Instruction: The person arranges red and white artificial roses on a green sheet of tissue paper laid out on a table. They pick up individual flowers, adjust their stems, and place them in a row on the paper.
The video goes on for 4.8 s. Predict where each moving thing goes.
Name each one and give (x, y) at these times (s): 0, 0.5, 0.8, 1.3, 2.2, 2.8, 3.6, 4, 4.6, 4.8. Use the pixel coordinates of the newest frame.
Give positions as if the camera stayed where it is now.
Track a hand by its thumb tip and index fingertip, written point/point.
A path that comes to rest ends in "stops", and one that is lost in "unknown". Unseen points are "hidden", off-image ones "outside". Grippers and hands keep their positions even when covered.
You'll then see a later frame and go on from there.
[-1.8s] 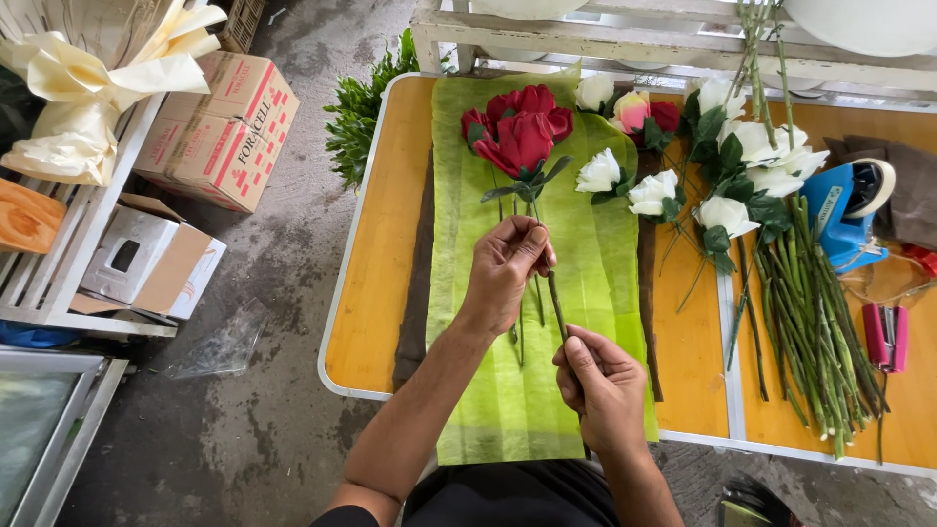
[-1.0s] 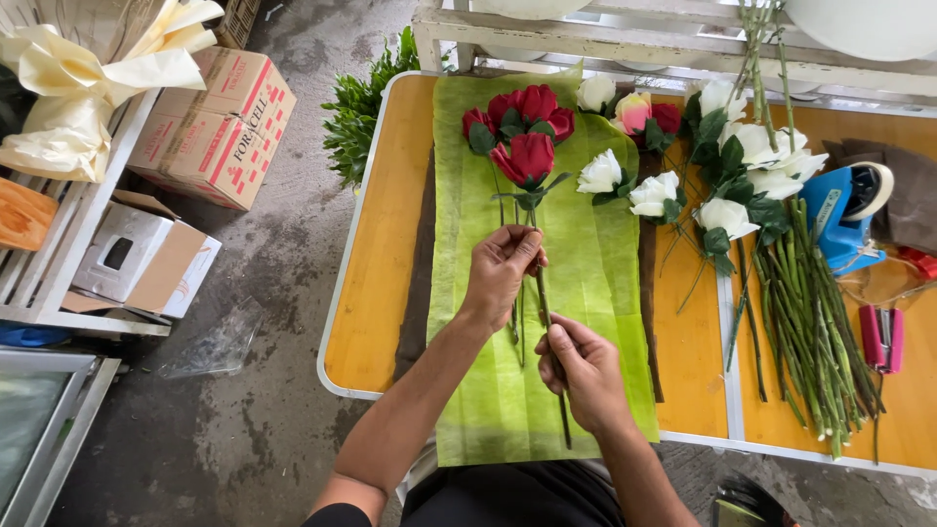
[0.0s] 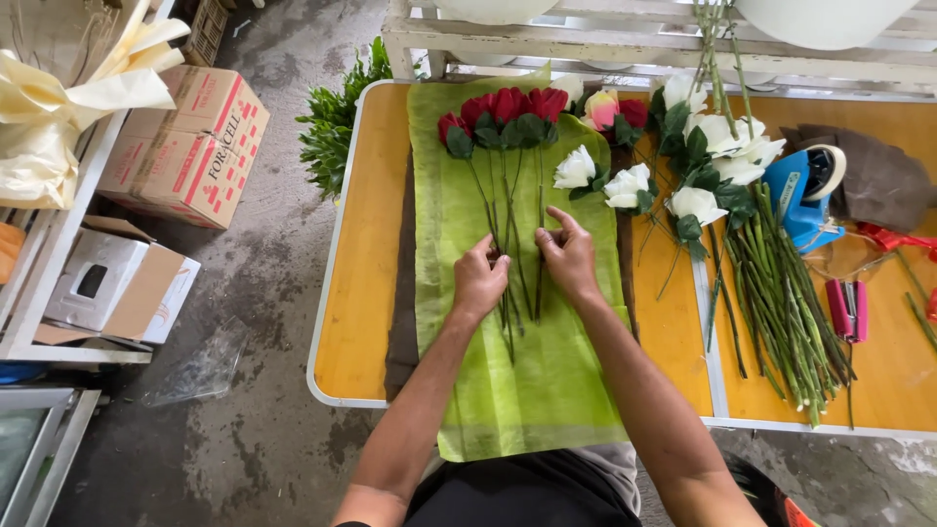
red rose with thin wire stem: (631, 117) (631, 117) (631, 117) (631, 117) (635, 118) (711, 95) (676, 211) (654, 289) (502, 253) (507, 246)
dark green stem stick: (728, 305) (728, 305) (728, 305) (728, 305) (728, 305) (728, 305) (728, 305) (728, 305) (727, 279) (729, 285)
left hand: (509, 259)/(495, 237) (509, 262)/(484, 229) (512, 263)/(486, 232) (486, 269)/(468, 253) (480, 271)/(465, 252) (485, 274)/(471, 254) (601, 307)/(606, 288) (603, 360)/(615, 354) (545, 338)/(554, 326) (548, 332)/(557, 322)
right hand: (538, 233)/(547, 211) (510, 239)/(513, 220) (510, 238)/(516, 226) (603, 170)/(601, 165) (629, 140)/(634, 114) (694, 113)/(739, 74) (635, 244)/(744, 186) (667, 283)/(707, 243) (744, 328)/(755, 316) (746, 338)/(753, 322)

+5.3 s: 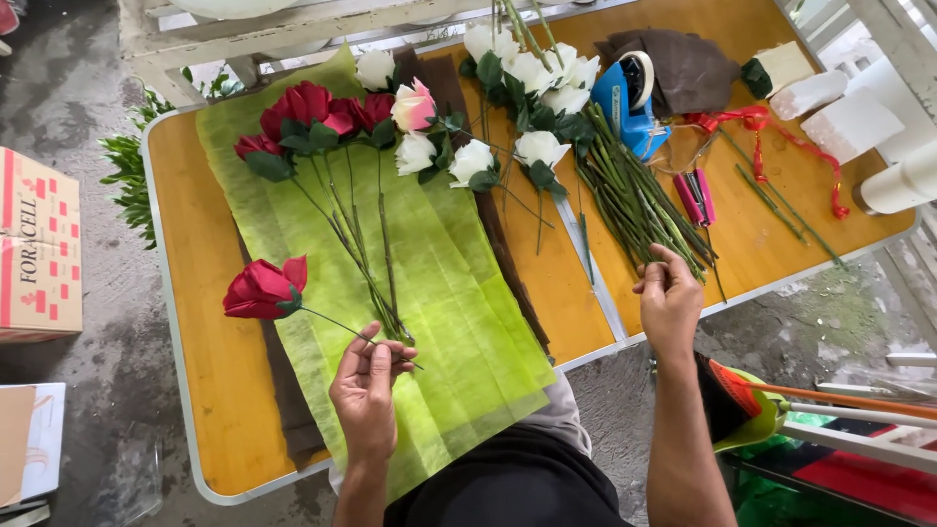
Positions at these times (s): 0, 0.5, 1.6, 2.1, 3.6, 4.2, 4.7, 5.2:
red rose with thin wire stem: (281, 299) (292, 292) (176, 278) (14, 277) outside outside outside outside
dark green stem stick: (612, 228) (534, 267) (400, 265) (407, 317) (420, 327) stops
left hand: (382, 349)/(381, 326) (396, 343)/(396, 326) (325, 326)/(318, 305) (277, 303)/(286, 282) (285, 331)/(294, 313) (285, 337)/(294, 321) (280, 340)/(286, 326) (301, 326)/(309, 308)
right hand: (653, 267)/(652, 247) (531, 306)/(523, 288) (421, 318)/(411, 300) (458, 354)/(449, 336) (464, 347)/(466, 333) stops

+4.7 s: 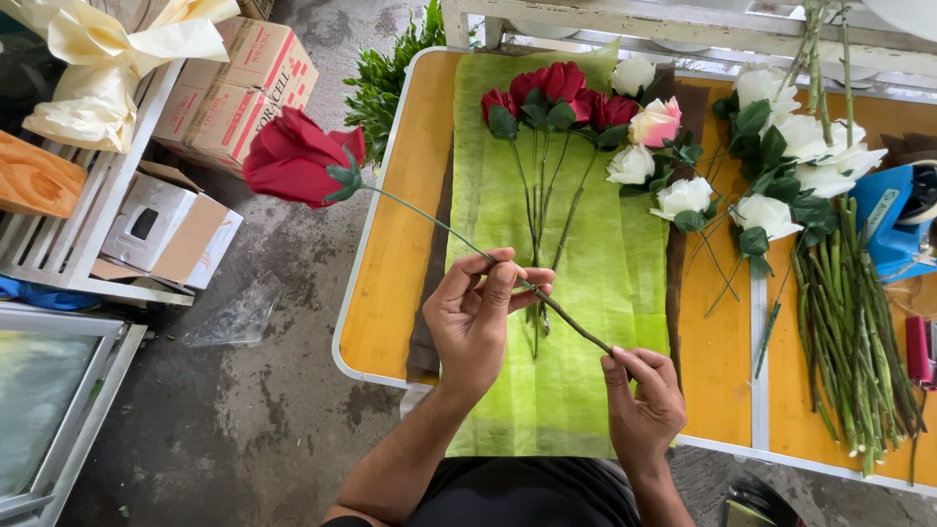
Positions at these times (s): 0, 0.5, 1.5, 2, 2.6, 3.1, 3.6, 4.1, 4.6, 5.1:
red rose with thin wire stem: (337, 176) (373, 154) (416, 118) (399, 144) (428, 133) (456, 120) (463, 127) (463, 88) (470, 72) (500, 86)
dark green stem stick: (574, 324) (580, 324) (574, 318) (566, 315) (578, 316) (637, 341) (616, 322) (615, 282) (628, 283) (585, 279)
left hand: (508, 271)/(514, 262) (525, 268)/(533, 257) (522, 250)/(529, 240) (501, 233)/(502, 241) (531, 231)/(530, 239) (562, 228)/(563, 233) (570, 237)/(571, 240) (567, 181)/(568, 182) (587, 183)/(591, 188) (560, 208)/(563, 208)
right hand: (606, 363)/(615, 351) (608, 367)/(616, 354) (603, 371)/(605, 350) (596, 370)/(604, 356) (608, 376)/(611, 352) (595, 283)/(601, 278) (597, 289)/(595, 279) (594, 247)/(601, 232) (610, 240)/(611, 226) (585, 264)/(582, 240)

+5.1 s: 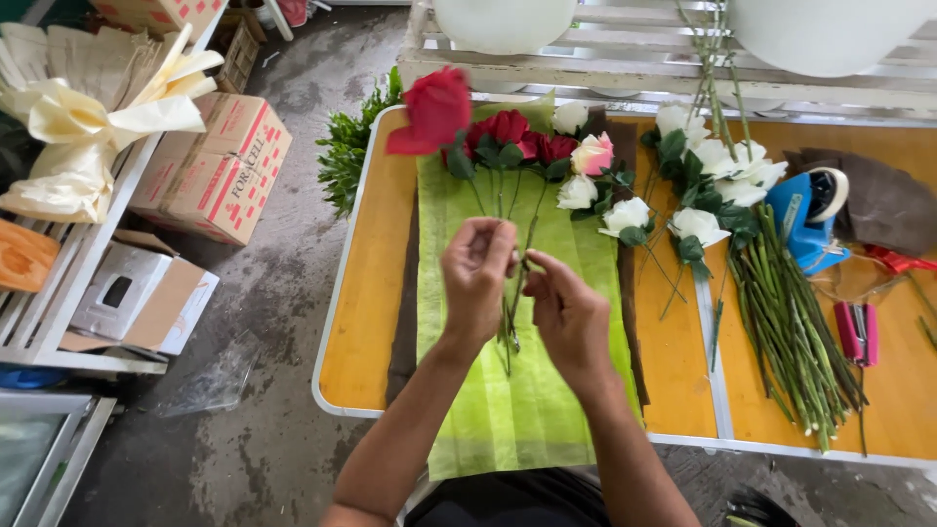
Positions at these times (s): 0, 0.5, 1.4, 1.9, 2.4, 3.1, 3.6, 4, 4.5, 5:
red rose with thin wire stem: (445, 132) (455, 161) (496, 162) (543, 120) (540, 129) hidden hidden hidden hidden hidden
dark green stem stick: (539, 290) (535, 327) (512, 369) (528, 288) (523, 292) hidden hidden hidden hidden hidden
bunch of red roses: (498, 164) (498, 164) (498, 164) (498, 164) (498, 164) (519, 160) (476, 140) (475, 152) (469, 156) (467, 159)
left hand: (509, 230)/(512, 230) (505, 261)/(505, 268) (506, 248)/(502, 246) (486, 281)/(482, 272) (512, 286)/(489, 272) (516, 284)/(503, 269) (476, 257)/(461, 252) (474, 275)/(449, 248) (462, 267)/(456, 261) (468, 273)/(453, 261)
right hand: (537, 277)/(531, 256) (515, 304)/(512, 292) (506, 315)/(504, 300) (533, 235)/(534, 225) (522, 243)/(528, 233) (546, 243)/(539, 239) (546, 246)/(540, 239) (543, 250)/(538, 242) stops

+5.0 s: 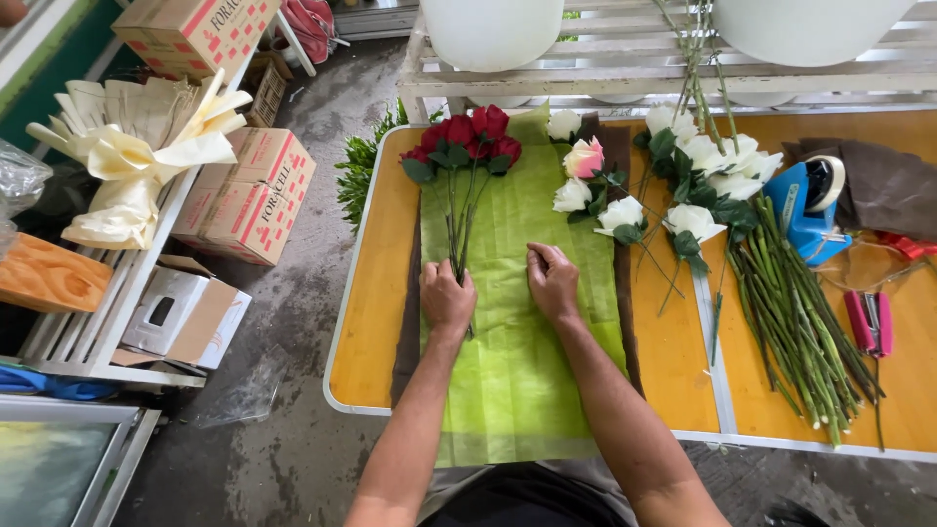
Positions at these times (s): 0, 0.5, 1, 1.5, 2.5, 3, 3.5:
pink and cream rose: (586, 160) (586, 160) (586, 160) (600, 141) outside outside hidden
left hand: (465, 275)/(452, 265) (478, 280)/(440, 259) (451, 290)/(434, 276) (453, 291)/(438, 274) (460, 290)/(450, 277) stops
right hand: (531, 253)/(525, 246) (528, 253)/(524, 247) (642, 214)/(644, 203) (656, 199)/(660, 204) (585, 65)/(581, 64) (557, 130)/(554, 146) (666, 283)/(669, 270)

